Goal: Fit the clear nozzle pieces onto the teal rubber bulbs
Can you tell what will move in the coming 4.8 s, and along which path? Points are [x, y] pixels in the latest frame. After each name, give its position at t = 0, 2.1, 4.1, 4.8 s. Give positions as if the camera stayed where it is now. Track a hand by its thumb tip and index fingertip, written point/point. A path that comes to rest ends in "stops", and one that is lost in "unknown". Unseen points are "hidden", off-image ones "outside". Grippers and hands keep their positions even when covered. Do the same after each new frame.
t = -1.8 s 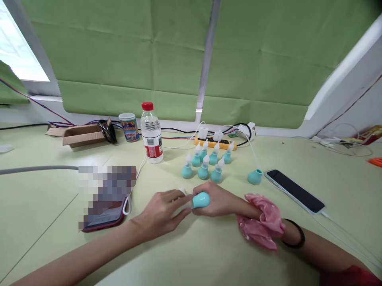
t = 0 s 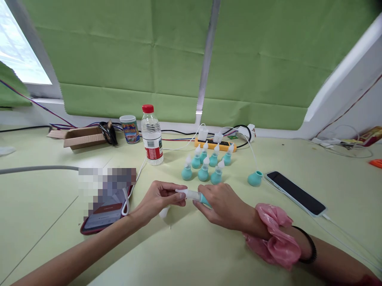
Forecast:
teal rubber bulb: [205, 200] [177, 187] [170, 178] [171, 177]
clear plastic nozzle collar: [194, 195] [175, 179] [169, 170] [170, 170]
translucent pointed nozzle tip: [184, 193] [174, 173] [168, 162] [169, 163]
clear plastic nozzle collar: hidden [165, 198] [165, 198] [185, 200]
left hand: [185, 195]/[188, 188] [175, 176]/[176, 174] [168, 174]/[165, 157] [176, 205]/[174, 209]

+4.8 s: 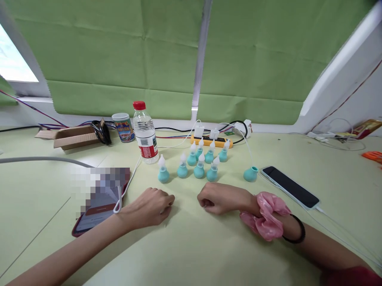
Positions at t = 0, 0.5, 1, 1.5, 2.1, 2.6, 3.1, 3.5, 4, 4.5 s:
clear plastic nozzle collar: [180, 198] [190, 198] [182, 195] [188, 203] [184, 206] [184, 205] [182, 205] [182, 204] [183, 203] [181, 206]
left hand: [170, 204]/[168, 208] [163, 186]/[157, 189] [177, 197]/[181, 193] [182, 208]/[188, 204] [179, 204]/[181, 204] [179, 207]/[183, 205] [181, 207]/[182, 209] [180, 207]/[183, 208] [181, 207]/[182, 202] [185, 210]/[186, 209]
right hand: [209, 204]/[208, 209] [188, 202]/[186, 201] [189, 197]/[188, 196] [192, 199]/[191, 197] [194, 196]/[193, 195] [190, 202]/[186, 199] [188, 206]/[180, 204] [188, 209]/[182, 205] [188, 207]/[180, 198] [188, 208]/[184, 209]

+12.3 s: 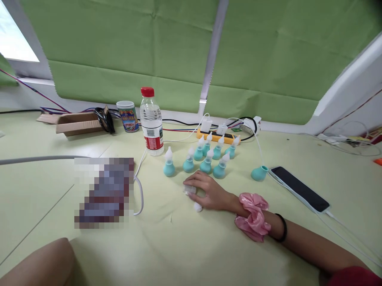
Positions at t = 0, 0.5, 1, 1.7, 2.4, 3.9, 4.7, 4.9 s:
teal rubber bulb: [259, 173] [259, 173] [261, 173] [221, 190] [182, 184] [184, 196] [181, 195] [180, 194]
clear plastic nozzle collar: [190, 189] [213, 164] [267, 166] [218, 189] [199, 180] [193, 190] [192, 187] [192, 186]
translucent pointed nozzle tip: [198, 207] [198, 207] [198, 207] [198, 207] [198, 207] [198, 207] [194, 193] [193, 189]
right hand: [190, 194]/[183, 186] [212, 171]/[208, 167] [267, 167]/[263, 165] [226, 196]/[221, 187] [206, 184]/[199, 178] [191, 178]/[197, 193] [188, 178]/[195, 194] [196, 166]/[189, 179]

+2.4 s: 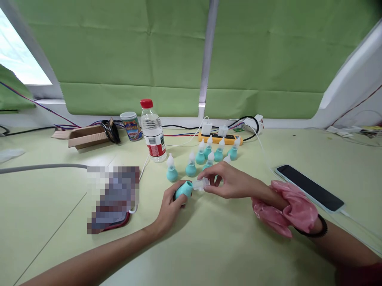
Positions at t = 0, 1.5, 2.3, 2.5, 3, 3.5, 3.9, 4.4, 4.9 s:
teal rubber bulb: [184, 190] [187, 201] [183, 200] [182, 200] [176, 195] [181, 204] [185, 209] [179, 198] [238, 171]
clear plastic nozzle collar: [200, 185] [195, 195] [193, 192] [192, 192] [184, 187] [192, 196] [194, 201] [186, 188] [242, 163]
translucent pointed nozzle tip: [200, 211] [200, 211] [196, 197] [195, 194] [193, 187] [201, 193] [201, 198] [194, 183] [245, 158]
left hand: [187, 197]/[192, 188] [196, 201]/[197, 196] [198, 204]/[192, 201] [192, 198]/[190, 190] [186, 191]/[185, 188] [192, 203]/[195, 190] [194, 205]/[196, 192] [189, 196]/[190, 183] [179, 184]/[174, 166]
right hand: [206, 189]/[199, 183] [192, 183]/[199, 197] [188, 184]/[196, 199] [195, 171]/[190, 184] [194, 191]/[194, 187] [202, 199]/[201, 200] [203, 202]/[202, 205] [192, 186]/[192, 194] [240, 164]/[252, 168]

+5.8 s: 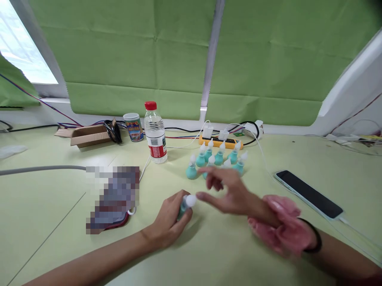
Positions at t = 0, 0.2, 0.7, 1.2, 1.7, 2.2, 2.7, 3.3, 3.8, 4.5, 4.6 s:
teal rubber bulb: [183, 210] [185, 209] [183, 210] [180, 202] [187, 194] [196, 199] [202, 202] [202, 203] [201, 200] [208, 199] [211, 193]
clear plastic nozzle collar: [187, 203] [190, 204] [192, 204] [180, 187] [176, 180] [184, 187] [192, 191] [194, 190] [193, 188] [194, 186] [200, 178]
translucent pointed nozzle tip: [191, 200] [197, 201] [199, 187] [196, 188] hidden hidden hidden hidden hidden hidden [195, 192]
left hand: [190, 204]/[190, 207] [192, 209]/[190, 212] [190, 207]/[192, 204] [182, 187]/[179, 189] [176, 179]/[177, 184] [185, 187]/[182, 192] [190, 198]/[190, 197] [192, 197]/[192, 198] [189, 196]/[193, 195] [186, 195]/[187, 195] [184, 192]/[185, 193]
right hand: [204, 185]/[204, 175] [188, 211]/[197, 212] [194, 178]/[204, 195] [190, 189]/[203, 196] [189, 206]/[192, 191] [191, 208]/[190, 189] [197, 206]/[196, 200] [196, 207]/[197, 202] [194, 201]/[196, 198] [202, 195]/[202, 192] [205, 190]/[205, 188]

